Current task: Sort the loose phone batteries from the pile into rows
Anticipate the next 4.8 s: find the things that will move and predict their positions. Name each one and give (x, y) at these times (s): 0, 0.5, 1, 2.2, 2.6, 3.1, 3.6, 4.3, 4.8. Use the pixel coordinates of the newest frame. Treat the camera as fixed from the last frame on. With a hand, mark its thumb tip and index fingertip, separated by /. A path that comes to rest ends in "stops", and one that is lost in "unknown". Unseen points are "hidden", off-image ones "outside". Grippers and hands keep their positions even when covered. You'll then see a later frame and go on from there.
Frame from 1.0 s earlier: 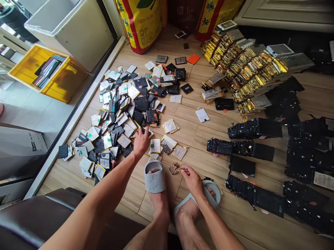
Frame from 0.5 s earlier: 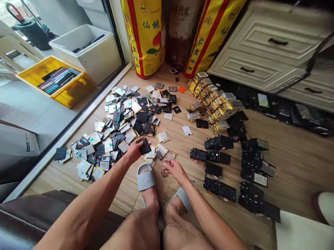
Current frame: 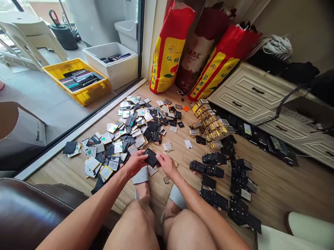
stack of black phone batteries: (151, 158) (143, 168) (130, 163) (143, 160) (142, 159) (141, 161) (145, 158) (142, 159) (141, 157)
black phone battery with orange tab: hidden (158, 137) (158, 137) (158, 137) (158, 137) (161, 138) (158, 137) (157, 138) (156, 146)
left hand: (150, 155)/(150, 154) (148, 168)/(147, 164) (135, 163)/(132, 161) (148, 158)/(148, 157) (147, 155)/(148, 157) (146, 155)/(146, 157) (152, 160)/(148, 154) (148, 157)/(146, 156) (146, 154)/(145, 154)
right hand: (155, 155)/(157, 161) (148, 156)/(147, 159) (137, 163)/(139, 158) (146, 157)/(144, 153) (157, 142)/(157, 141) (162, 142)/(162, 139) (152, 157)/(149, 156) (157, 142)/(160, 136) (157, 148)/(156, 151)

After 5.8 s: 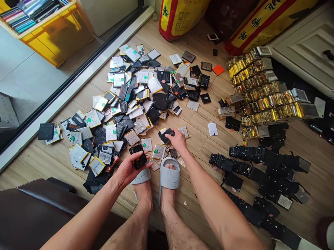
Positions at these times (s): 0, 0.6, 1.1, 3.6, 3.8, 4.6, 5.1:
stack of black phone batteries: (138, 156) (140, 157) (140, 160) (155, 186) (151, 181) (140, 164) (143, 166)
black phone battery with orange tab: (167, 135) (163, 139) (142, 159) hidden hidden hidden hidden
left hand: (143, 152)/(144, 149) (134, 143)/(143, 145) (136, 145)/(143, 147) (163, 180)/(160, 176) (161, 173)/(158, 170) (146, 156)/(146, 152) (148, 160)/(148, 155)
right hand: (166, 136)/(168, 132) (165, 140)/(161, 135) (140, 172)/(138, 156) (253, 203)/(252, 197) (194, 157)/(192, 153) (177, 140)/(177, 142) (174, 150)/(177, 144)

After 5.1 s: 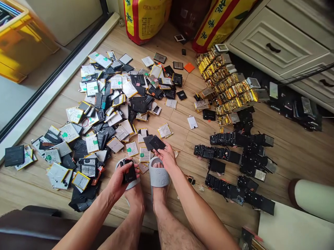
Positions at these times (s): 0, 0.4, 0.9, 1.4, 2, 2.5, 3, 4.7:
stack of black phone batteries: (128, 172) (128, 169) (125, 165) (129, 168) (131, 166) (133, 164) (136, 162) (137, 163)
pair of dark gray phone batteries: (154, 143) (150, 141) (136, 159) hidden hidden hidden hidden hidden
left hand: (133, 164)/(133, 159) (127, 159)/(132, 156) (130, 158)/(127, 151) (133, 164)/(132, 153) (133, 162)/(134, 152) (134, 165)/(134, 151) (137, 162)/(133, 153) (145, 168)/(138, 150)
right hand: (158, 149)/(162, 143) (151, 147)/(155, 141) (142, 162)/(141, 159) (128, 184)/(133, 165) (138, 174)/(139, 161) (147, 163)/(146, 155) unknown

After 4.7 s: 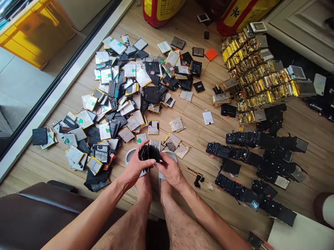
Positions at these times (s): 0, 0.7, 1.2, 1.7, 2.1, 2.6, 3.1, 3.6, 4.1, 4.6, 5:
stack of black phone batteries: (149, 153) (148, 159) (148, 164) (142, 162) (137, 157) (138, 158) (140, 159) stops
small black phone battery: hidden (302, 135) (298, 126) (295, 119) stops
white phone battery with black edges: hidden hidden hidden hidden (151, 112) (162, 124) stops
dark gray phone battery: hidden hidden hidden hidden (160, 115) (175, 132) (178, 146) (186, 151) (177, 142) (170, 140) (172, 140)
right hand: (156, 162)/(153, 153) (323, 135)/(314, 145) (226, 124)/(222, 122) (145, 108)/(147, 107) (157, 115)/(158, 114) (177, 132)/(176, 129) (176, 145)/(179, 145) (183, 148)/(183, 146) (177, 143)/(180, 143) (170, 144)/(173, 137) (176, 147)/(176, 132)

